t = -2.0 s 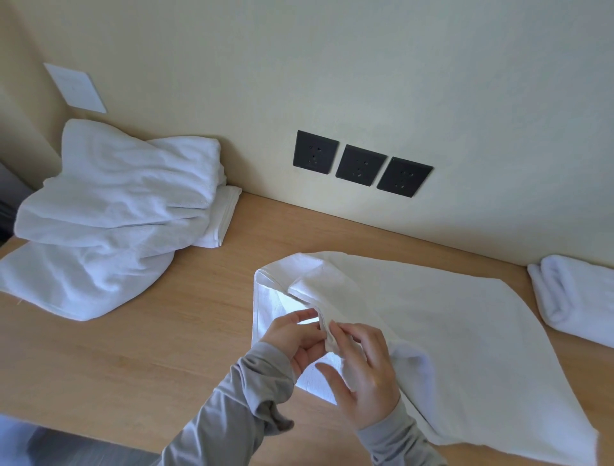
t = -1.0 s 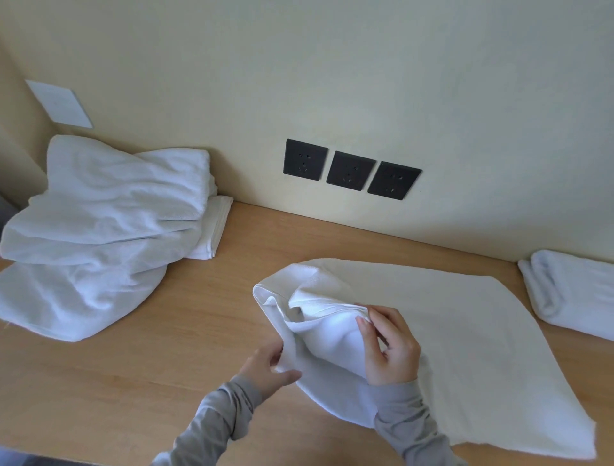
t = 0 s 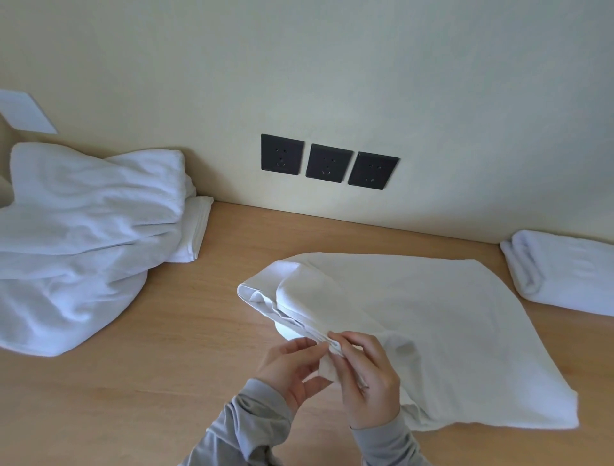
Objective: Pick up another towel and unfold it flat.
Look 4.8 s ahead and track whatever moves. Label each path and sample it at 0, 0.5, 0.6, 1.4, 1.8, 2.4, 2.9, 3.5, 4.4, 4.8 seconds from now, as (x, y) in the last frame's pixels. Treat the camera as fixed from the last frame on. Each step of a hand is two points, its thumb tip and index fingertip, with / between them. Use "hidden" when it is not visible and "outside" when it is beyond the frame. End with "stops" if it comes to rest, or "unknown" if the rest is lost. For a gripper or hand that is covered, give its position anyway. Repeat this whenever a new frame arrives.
white hotel towel: (417, 331) (416, 330) (415, 330) (422, 314) (428, 301) (420, 304) (445, 202) hidden hidden hidden
left hand: (332, 353)/(332, 347) (327, 345)/(336, 340) (330, 346)/(337, 342) (282, 295)/(283, 293) (259, 273)/(265, 287) (273, 249)/(261, 255) (330, 85)/(300, 97) unknown
right hand: (342, 346)/(331, 331) (345, 344)/(337, 326) (346, 346)/(337, 326) (378, 332)/(365, 316) (410, 322)/(404, 311) (461, 280)/(458, 274) (612, 142)/(599, 157) unknown

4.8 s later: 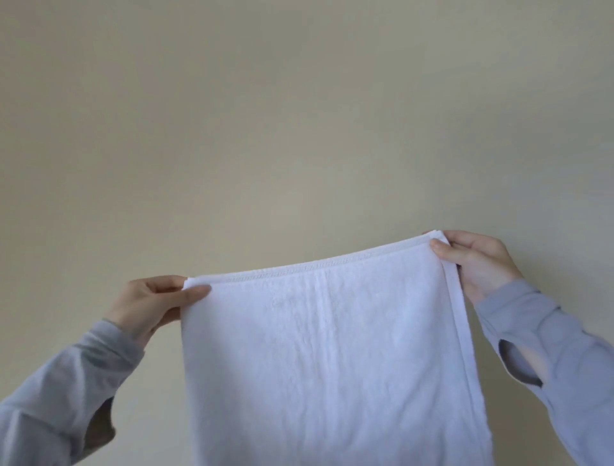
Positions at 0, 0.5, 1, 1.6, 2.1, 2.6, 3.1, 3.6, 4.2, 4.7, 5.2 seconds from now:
white hotel towel: (331, 370) (314, 378) (279, 369) (355, 369) (609, 365) outside outside outside outside outside outside
left hand: (210, 293)/(205, 293) (188, 211)/(181, 218) (142, 227)/(139, 234) (241, 260)/(231, 263) (540, 289)/(505, 295) outside unknown
right hand: (428, 246)/(422, 238) (444, 225)/(450, 222) (402, 220)/(405, 217) (485, 255)/(487, 250) (607, 205)/outside (401, 403)/(398, 396) outside outside outside outside outside

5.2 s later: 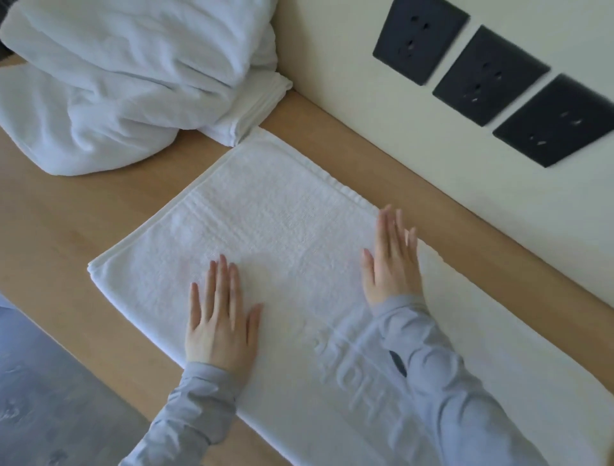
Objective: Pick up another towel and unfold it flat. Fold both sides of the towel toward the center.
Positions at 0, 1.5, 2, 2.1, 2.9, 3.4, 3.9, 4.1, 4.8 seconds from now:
white hotel towel: (336, 331) (384, 340) (384, 350) (394, 353) (402, 360) (401, 364) (399, 363) (378, 348) (370, 349)
left hand: (257, 302)/(228, 268) (392, 413)/(371, 359) (415, 419)/(397, 365) (458, 426)/(445, 371) (473, 403)/(460, 355) (477, 406)/(466, 356) (478, 406)/(467, 354) (475, 405)/(465, 356) outside
right hand: (369, 246)/(382, 214) outside/(507, 441) outside outside/(564, 432) (486, 438)/(498, 398) outside (559, 422)/(572, 385) (576, 404)/(595, 374) (586, 395)/(598, 394)

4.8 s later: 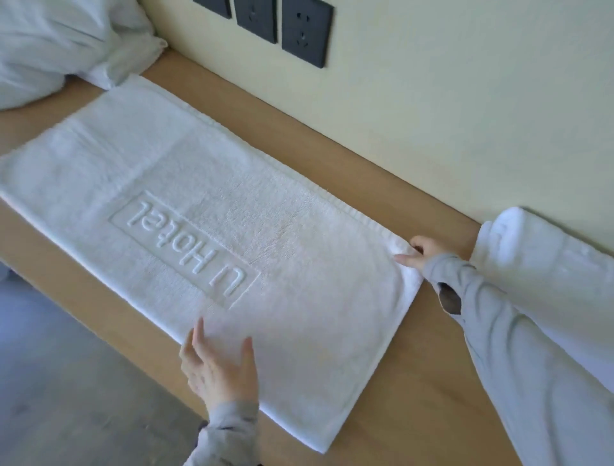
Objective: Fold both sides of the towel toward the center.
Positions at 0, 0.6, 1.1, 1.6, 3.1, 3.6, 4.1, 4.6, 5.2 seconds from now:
white hotel towel: (211, 231) (230, 246) (203, 229) (101, 172) (103, 149) (95, 150) (89, 146) (109, 162) (119, 170)
left hand: (250, 342)/(202, 322) (317, 406)/(258, 412) (239, 392)/(239, 376) outside (10, 130)/(17, 151) (7, 133)/(4, 150) (10, 138)/(14, 132) (54, 152)/(52, 138) (86, 191)/(83, 178)
right hand: (394, 256)/(405, 256) (414, 248)/(417, 234) (399, 198)/(387, 170) (231, 33)/(239, 34) (106, 107)/(94, 98) (94, 95)/(99, 88) (114, 57)/(114, 45) (122, 93)/(127, 76) (172, 137)/(188, 119)

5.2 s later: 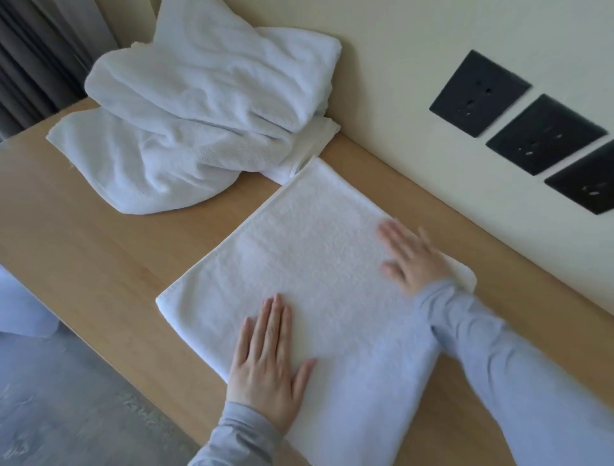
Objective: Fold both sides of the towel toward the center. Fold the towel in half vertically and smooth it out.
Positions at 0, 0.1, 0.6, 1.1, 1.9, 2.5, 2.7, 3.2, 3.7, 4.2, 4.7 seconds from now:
white hotel towel: (321, 303) (315, 301) (317, 309) (327, 316) (459, 407) (460, 407) (460, 410) (497, 429) (498, 344) (462, 330) (497, 343)
left hand: (310, 350)/(280, 313) (312, 349)/(278, 312) (398, 432)/(362, 374) (254, 361)/(253, 392) (396, 308)/(380, 308) (421, 378)/(405, 331) outside/(393, 404) outside/(395, 416) (441, 221)/(410, 240) (426, 221)/(393, 236) (508, 331)/(507, 293)
right hand: (379, 262)/(382, 231) (418, 242)/(425, 216) (426, 294)/(419, 258) (380, 224)/(392, 218) (548, 456)/outside (530, 464)/(532, 431) outside outside outside (586, 336)/(592, 355) (521, 334)/(524, 314)

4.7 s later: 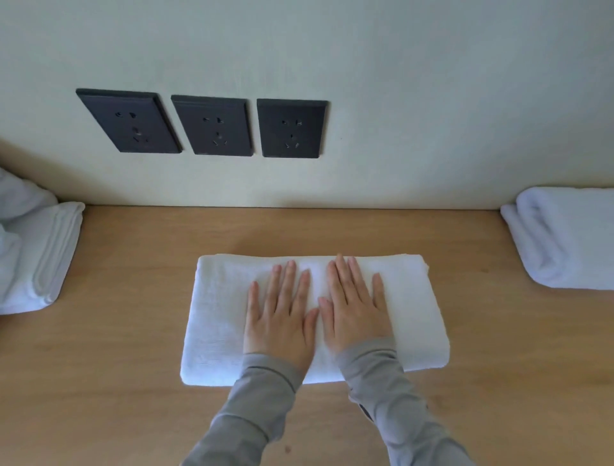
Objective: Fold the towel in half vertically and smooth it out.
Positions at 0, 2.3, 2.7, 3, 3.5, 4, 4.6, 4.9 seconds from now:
white hotel towel: (315, 315) hidden hidden outside outside outside outside outside

